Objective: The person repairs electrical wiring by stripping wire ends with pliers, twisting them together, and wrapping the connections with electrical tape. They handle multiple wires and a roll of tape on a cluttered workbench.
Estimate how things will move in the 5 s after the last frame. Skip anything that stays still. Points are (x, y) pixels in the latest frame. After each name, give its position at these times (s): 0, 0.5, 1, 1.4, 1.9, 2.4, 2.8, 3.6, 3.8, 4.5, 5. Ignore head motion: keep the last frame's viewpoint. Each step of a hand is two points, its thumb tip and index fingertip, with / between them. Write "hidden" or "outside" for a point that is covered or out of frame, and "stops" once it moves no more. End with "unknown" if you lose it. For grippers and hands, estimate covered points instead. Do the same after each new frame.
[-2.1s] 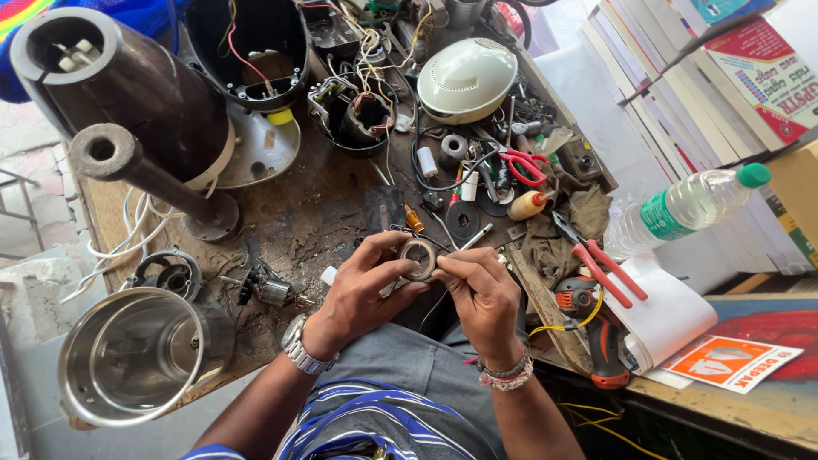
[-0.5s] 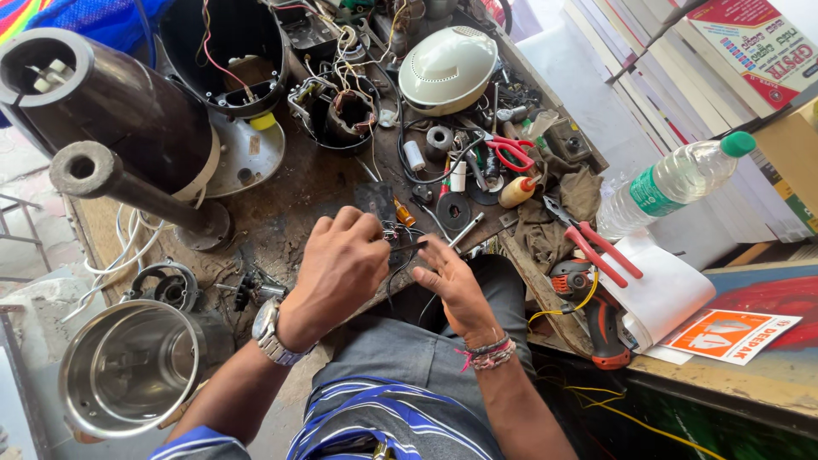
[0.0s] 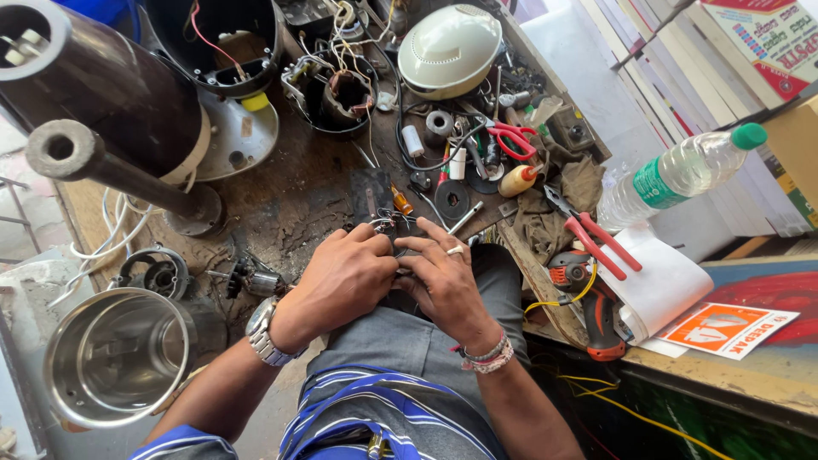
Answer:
black wiring assembly with white capacitor: (386, 226) (386, 226) (386, 226) (386, 226) (378, 232) (374, 228) (375, 227) (362, 234) (360, 234) (366, 234) (373, 236)
strip of black tape: hidden hidden hidden (427, 206) (416, 183) (398, 185) (401, 186) (371, 205) (376, 204) (394, 200) (408, 197)
left hand: (396, 283)/(384, 279) (392, 271)/(391, 262) (288, 174)/(285, 176) (317, 210)/(295, 177) (380, 223)/(377, 220) (381, 220)/(378, 214) (385, 222)/(379, 215) (368, 218)/(369, 221) (370, 220)/(371, 221) (364, 218)/(366, 219) (361, 221)/(364, 222)
right hand: (395, 281)/(397, 259) (398, 281)/(397, 268) (372, 358)/(371, 349) (424, 244)/(429, 201) (403, 229)/(421, 182) (389, 212)/(403, 172) (393, 212)/(404, 175) (377, 220)/(373, 191) (379, 220)/(372, 195) (380, 246)/(375, 220) (401, 219)/(402, 203)

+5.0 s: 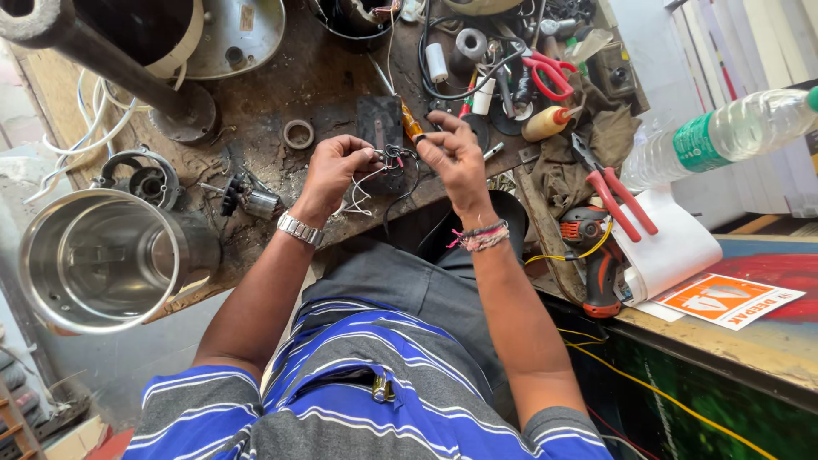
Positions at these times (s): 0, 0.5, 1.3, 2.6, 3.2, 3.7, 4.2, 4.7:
strip of black tape: (427, 126) (399, 122) (405, 121) (384, 131) (381, 140) (379, 148) (406, 127) hidden
right hand: (417, 150)/(420, 133) (388, 144)/(399, 108) (393, 138)/(408, 106) (386, 153)/(384, 142) (384, 161)/(395, 149) (389, 152)/(389, 144) (416, 134)/(404, 111) (393, 142)/(394, 132)

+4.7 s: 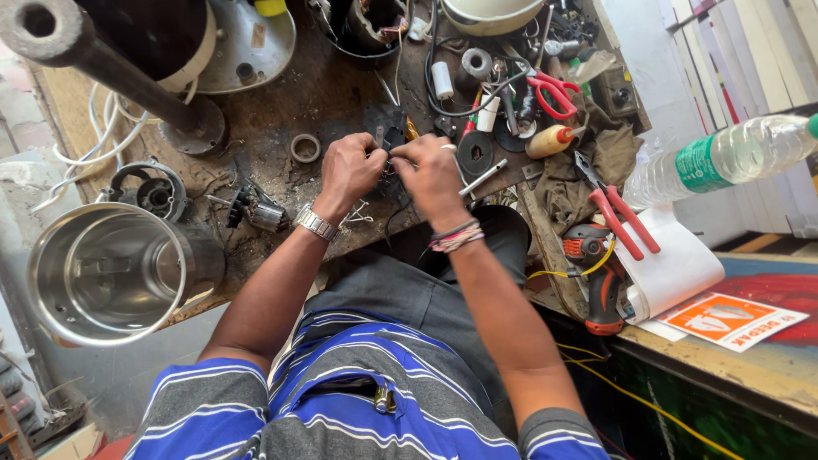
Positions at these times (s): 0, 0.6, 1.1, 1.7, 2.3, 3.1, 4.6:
strip of black tape: hidden hidden (398, 166) (390, 151) hidden hidden (390, 130)
right hand: (399, 158)/(399, 148) (389, 160)/(392, 153) (383, 171)/(399, 161) (401, 157)/(396, 150) (421, 119)/(415, 110) (384, 158)/(386, 151) (404, 145)/(396, 128)

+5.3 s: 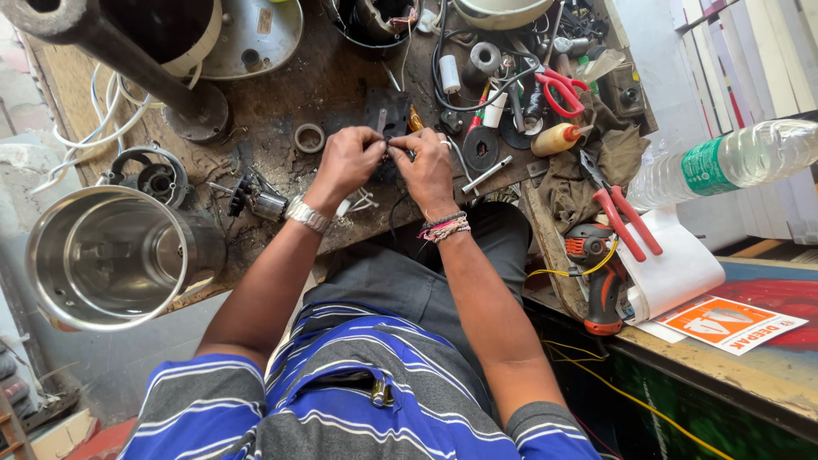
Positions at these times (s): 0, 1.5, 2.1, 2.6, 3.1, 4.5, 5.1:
right hand: (390, 150)/(395, 142) (387, 149)/(396, 143) (400, 133)/(399, 127) (389, 145)/(394, 137) (385, 141)/(387, 132) (383, 150)/(389, 137) (385, 132)/(391, 130)

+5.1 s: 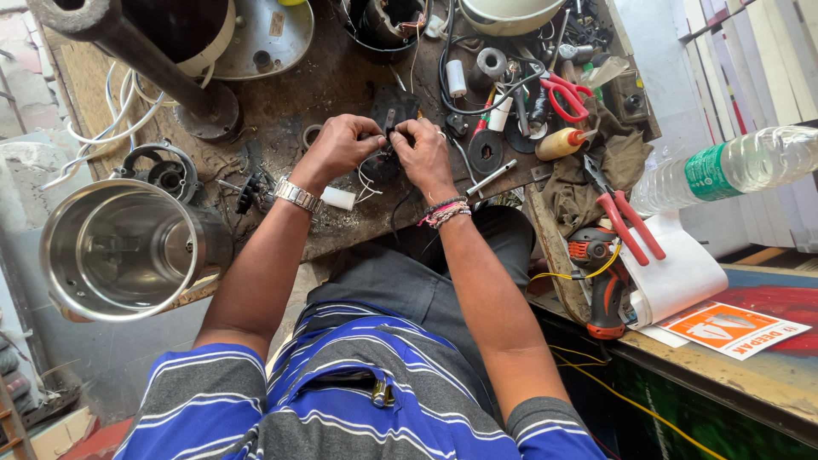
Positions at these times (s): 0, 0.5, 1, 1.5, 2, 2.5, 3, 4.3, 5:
small roll of electrical tape: (316, 137) (316, 137) (316, 137) (316, 137) (316, 137) (316, 137) (316, 137) (316, 137) (412, 207)
left hand: (383, 139)/(379, 140) (388, 139)/(382, 136) (385, 133)/(377, 140) (386, 138)/(384, 134) (384, 131)/(380, 134) (381, 130)/(376, 129) (385, 127)/(378, 126) (315, 159)/(308, 149) (399, 236)/(408, 218)
right hand: (392, 133)/(398, 132) (389, 143)/(392, 137) (386, 148)/(399, 131) (392, 134)/(396, 130) (389, 140)/(392, 132) (392, 142)/(395, 134) (391, 137)/(400, 134) (417, 264)/(415, 261) (427, 216)/(422, 189)

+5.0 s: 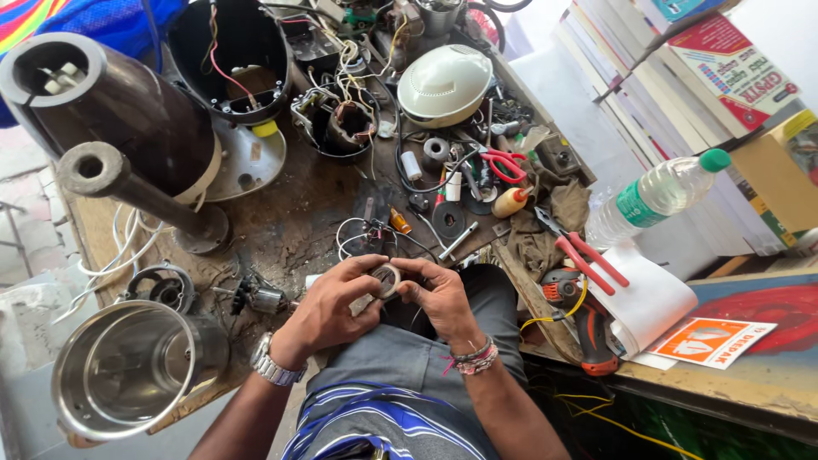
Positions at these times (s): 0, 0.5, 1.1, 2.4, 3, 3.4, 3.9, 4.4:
small roll of electrical tape: (383, 280) (360, 257) (351, 264) hidden hidden (298, 233) stops
strip of black tape: hidden (389, 273) (386, 260) hidden (401, 241) (391, 212) (376, 219) (380, 219)
left hand: (378, 308)/(382, 291) (378, 277)/(360, 277) (365, 265)/(355, 251) (364, 255)/(361, 256) (316, 219)/(301, 196) (362, 245)/(358, 242) (364, 241)/(363, 235) (357, 236)/(360, 236)
right hand: (401, 286)/(394, 263) (405, 278)/(406, 277) (414, 267)/(405, 259) (395, 322)/(395, 314) (393, 291)/(404, 242) (385, 250)/(395, 204) (376, 243)/(377, 201) (375, 246)/(382, 201)

